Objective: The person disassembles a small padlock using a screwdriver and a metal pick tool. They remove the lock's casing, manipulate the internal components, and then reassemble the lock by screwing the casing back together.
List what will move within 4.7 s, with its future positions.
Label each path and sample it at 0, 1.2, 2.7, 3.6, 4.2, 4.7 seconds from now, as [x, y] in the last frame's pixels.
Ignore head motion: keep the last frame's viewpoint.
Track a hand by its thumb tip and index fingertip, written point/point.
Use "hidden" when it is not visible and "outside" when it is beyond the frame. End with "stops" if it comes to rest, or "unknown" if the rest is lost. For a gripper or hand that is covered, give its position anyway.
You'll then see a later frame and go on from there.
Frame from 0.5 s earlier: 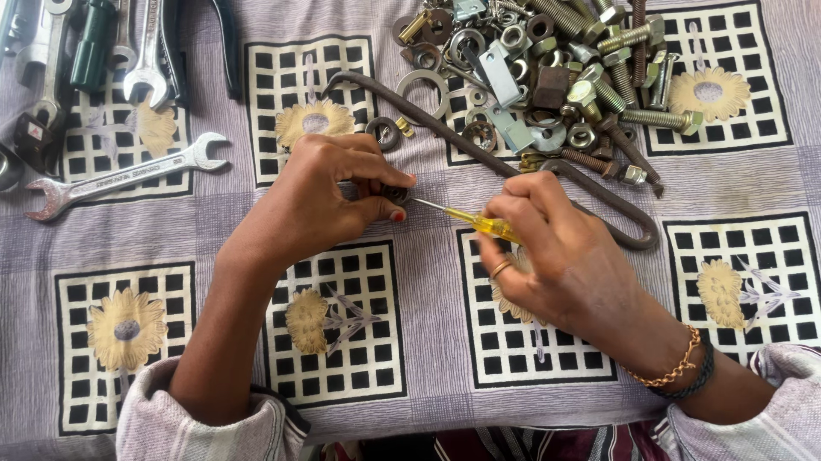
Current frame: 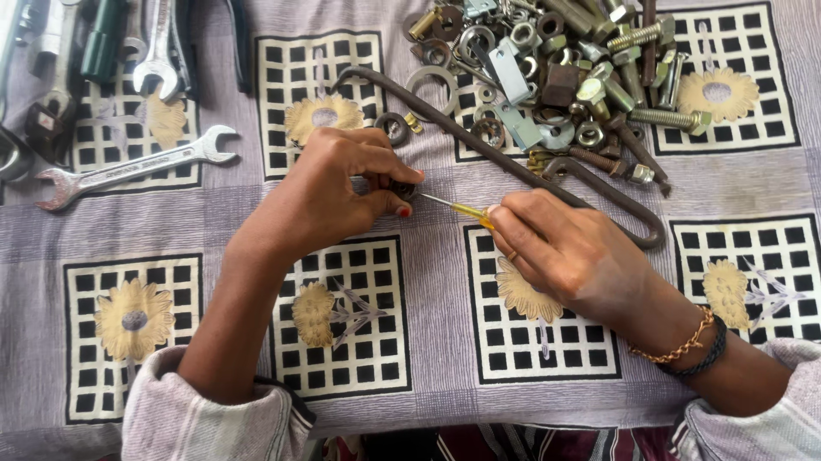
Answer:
yellow-handled screwdriver: [485, 218] [493, 221] [485, 222] [472, 227] [477, 221] [469, 210]
right hand: [494, 240]/[490, 210] [485, 242]/[484, 211] [483, 243]/[483, 215] [476, 251]/[463, 228] [493, 251]/[461, 215] [464, 231]/[459, 215]

